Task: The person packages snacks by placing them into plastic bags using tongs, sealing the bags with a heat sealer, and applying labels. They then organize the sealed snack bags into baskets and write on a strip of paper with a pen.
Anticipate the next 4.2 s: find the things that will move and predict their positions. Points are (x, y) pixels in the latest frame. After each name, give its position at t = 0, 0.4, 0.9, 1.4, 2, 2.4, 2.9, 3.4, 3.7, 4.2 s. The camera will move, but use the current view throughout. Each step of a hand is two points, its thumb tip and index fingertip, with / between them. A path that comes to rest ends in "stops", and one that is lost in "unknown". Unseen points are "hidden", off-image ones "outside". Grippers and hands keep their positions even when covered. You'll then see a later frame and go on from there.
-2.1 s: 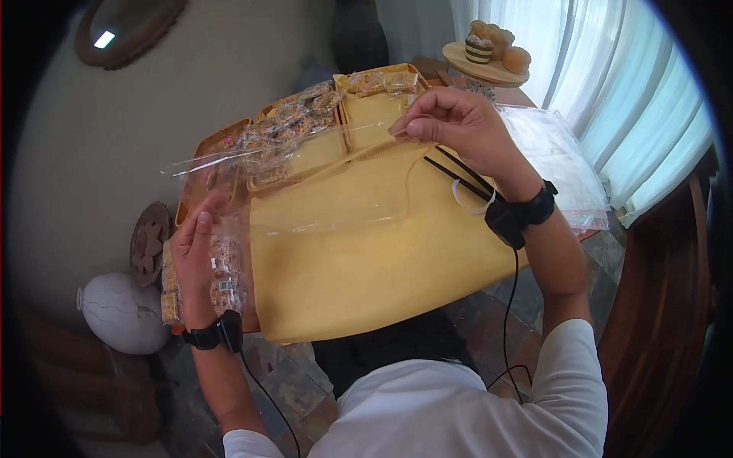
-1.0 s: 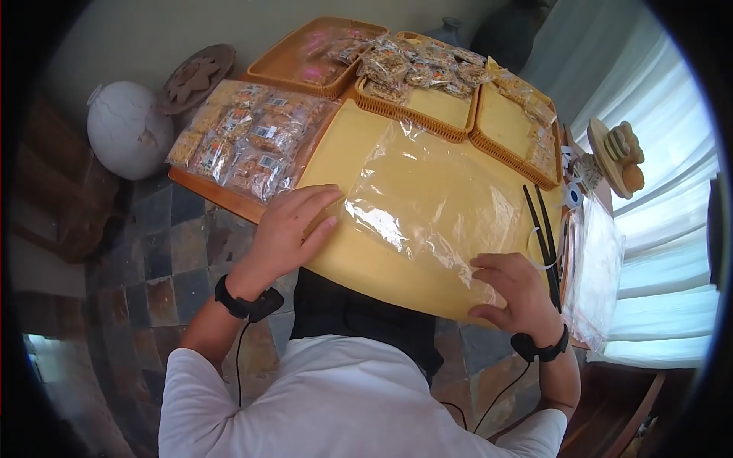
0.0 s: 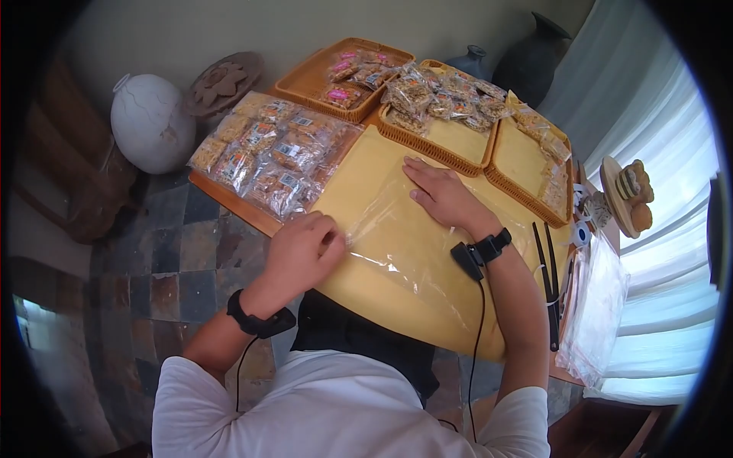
clear plastic bag: (418, 240) (423, 253) (411, 247) (436, 222) (427, 215) (433, 214) (423, 202) (414, 194) stops
black tongs: (550, 284) (550, 284) (550, 284) (550, 284) (550, 284) (550, 284) (557, 273) (578, 196) (573, 176) (567, 194)
white paper strip: (550, 298) hidden hidden hidden (566, 289) (596, 275) (591, 273) stops
wrapped pale snack: hidden hidden hidden hidden (554, 149) (554, 149) (554, 149) (554, 149) (548, 144) (523, 164)
left hand: (341, 240)/(331, 235) (404, 252)/(410, 217) (407, 254)/(409, 206) (383, 240)/(389, 199) (470, 277)/(478, 274) (480, 281)/(484, 279) (469, 272)/(473, 268) (466, 262)/(465, 257) stops
right hand: (416, 194)/(409, 168) (416, 189)/(402, 161) (418, 247)/(418, 202) (502, 300)/(517, 267) (563, 314)/(568, 312) (587, 315)/(593, 304) (559, 292)/(556, 295) (579, 188)/(578, 204) (577, 181)/(577, 194) (583, 206)/(585, 216)

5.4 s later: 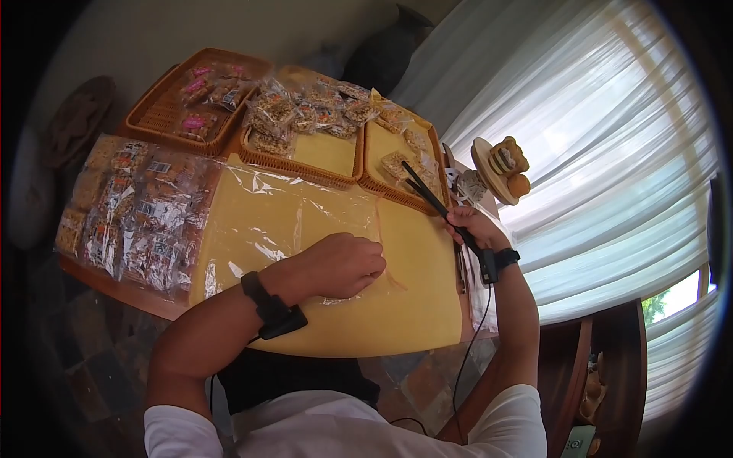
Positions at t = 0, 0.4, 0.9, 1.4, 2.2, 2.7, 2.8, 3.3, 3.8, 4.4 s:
clear plastic bag: (295, 226) (296, 225) (310, 234) (314, 258) (303, 254) (302, 256) (302, 254) (304, 257) (306, 246) (306, 246)
black tongs: (444, 211) (458, 271) (455, 289) (428, 285) (386, 305) (354, 314) (357, 313) (334, 291) (368, 254) (500, 227)
wrapped pale snack: (395, 167) (405, 232) (375, 252) (342, 275) (287, 289) (257, 301) (257, 301) (252, 295) (256, 288) (262, 278)
left hand: (370, 280)/(367, 274) (372, 275)/(369, 269) (387, 287)/(389, 282) (312, 230)/(329, 222) (317, 237)/(327, 226) (315, 233)/(325, 228) (316, 233)/(326, 230) (317, 232)/(328, 229) (297, 320)/(281, 264) (286, 304)/(265, 254)
right hand: (447, 215)/(444, 223) (464, 279)/(461, 287) (460, 292)/(455, 289) (437, 281)/(431, 275) (399, 292)/(392, 269) (371, 292)/(362, 269) (374, 290)/(363, 266) (362, 272)/(356, 256) (371, 260)/(374, 242) (473, 240)/(470, 240)

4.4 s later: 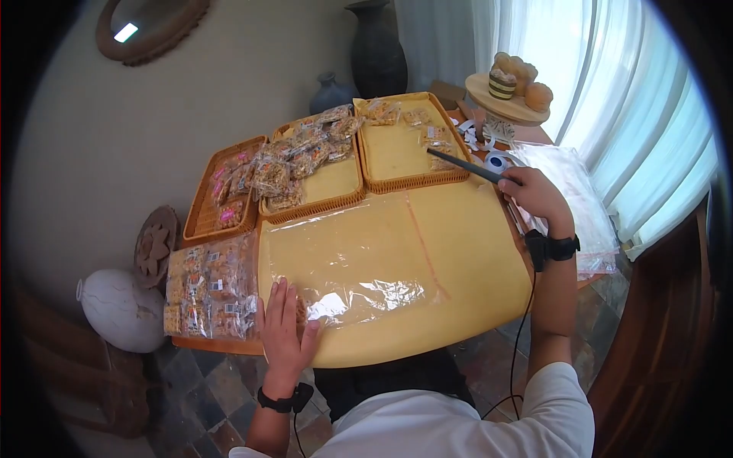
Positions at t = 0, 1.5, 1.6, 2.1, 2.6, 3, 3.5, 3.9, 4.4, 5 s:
black tongs: (472, 168) (474, 193) (495, 228) (492, 296) (453, 249) (459, 259) (451, 261) (456, 235) (463, 227) (406, 245)
wrapped yellow snack with label: (371, 112) (419, 157) (432, 190) (415, 277) (378, 248) (384, 263) (351, 271) (325, 270) (325, 270) (317, 273)
right hand: (500, 188)/(501, 188) (484, 200)/(490, 210) (506, 238)/(510, 246) (508, 306)/(508, 313) (471, 256)/(472, 263) (479, 264)/(476, 269) (471, 266)/(469, 271) (486, 243)/(478, 231) (494, 227)/(482, 209) (436, 254)/(424, 234)

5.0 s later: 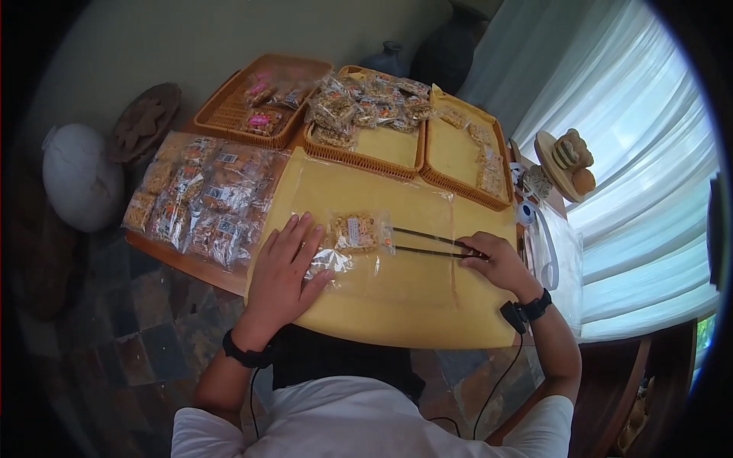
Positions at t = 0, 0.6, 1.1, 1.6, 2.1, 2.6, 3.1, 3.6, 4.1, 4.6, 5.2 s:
black tongs: (441, 244) (419, 260) (421, 244) (401, 220) (411, 235) (393, 254) (430, 266) (501, 173) (482, 139) (478, 144) (518, 260)
wrapped yellow snack with label: (356, 232) (356, 233) (351, 209) (344, 215) (332, 213) (319, 220) (327, 228) stops
wrapped yellow snack: (451, 117) (451, 117) (451, 117) (451, 117) (451, 117) (451, 117) (451, 117) (451, 117) (451, 117) (451, 114) (493, 205)
right hand: (465, 265)/(463, 242) (454, 272)/(448, 252) (453, 268)/(452, 246) (431, 247)/(429, 230) (439, 259)/(441, 252) (426, 272)/(436, 275) (463, 281)/(460, 269) (503, 166)/(502, 181) (476, 133)/(478, 144) (473, 139)/(474, 145) (524, 271)/(520, 279)

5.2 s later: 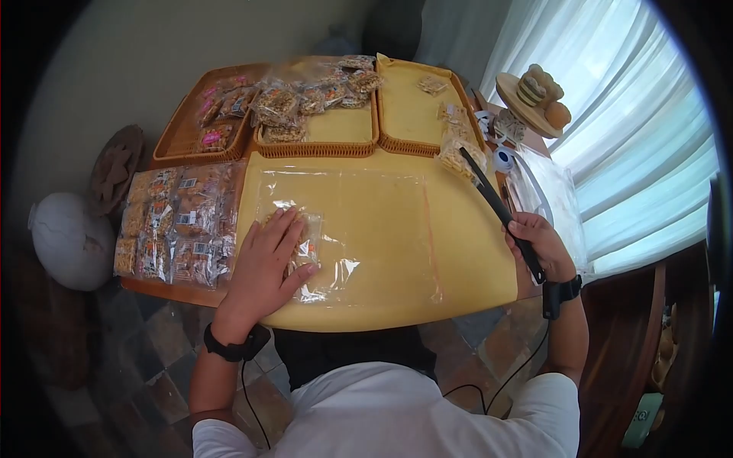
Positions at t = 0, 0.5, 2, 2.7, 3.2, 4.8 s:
black tongs: (500, 211) (500, 276) (369, 209) (359, 203) (364, 214) (378, 120)
wrapped yellow snack: (460, 159) (471, 226) (289, 191) stops
left hand: (315, 269)/(298, 222) (414, 268)/(424, 258) (282, 248)/(272, 211) unknown
right hand: (510, 221)/(507, 230) (508, 293)/(502, 298) (398, 232)/(404, 221) (388, 224)/(388, 208) (397, 231)/(396, 214) (362, 106)/(365, 118)

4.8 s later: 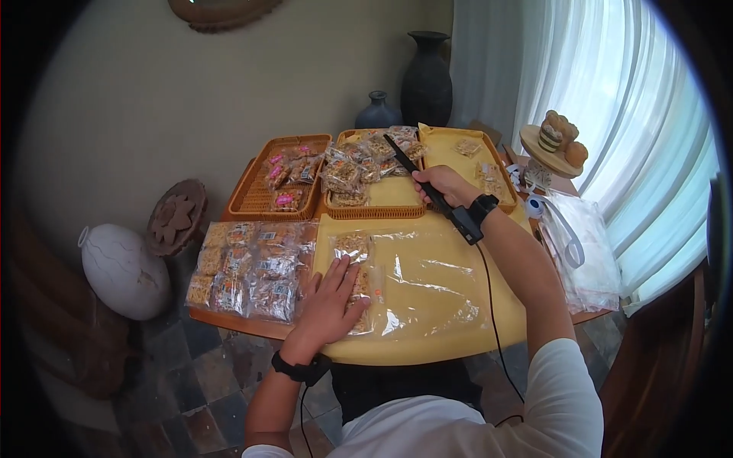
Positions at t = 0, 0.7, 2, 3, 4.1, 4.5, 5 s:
black tongs: (426, 185) (522, 298) (478, 291) (439, 278) (448, 277) (518, 217) (414, 169)
wrapped brown grain snack: (405, 150) (485, 263) (414, 305) (405, 307) (399, 312) stops
right hand: (412, 174)/(415, 184) (531, 308)/(535, 317) (505, 298)/(505, 300) (472, 283)/(469, 270) (482, 280)/(476, 265) (537, 228)/(534, 226) (419, 165)/(430, 177)

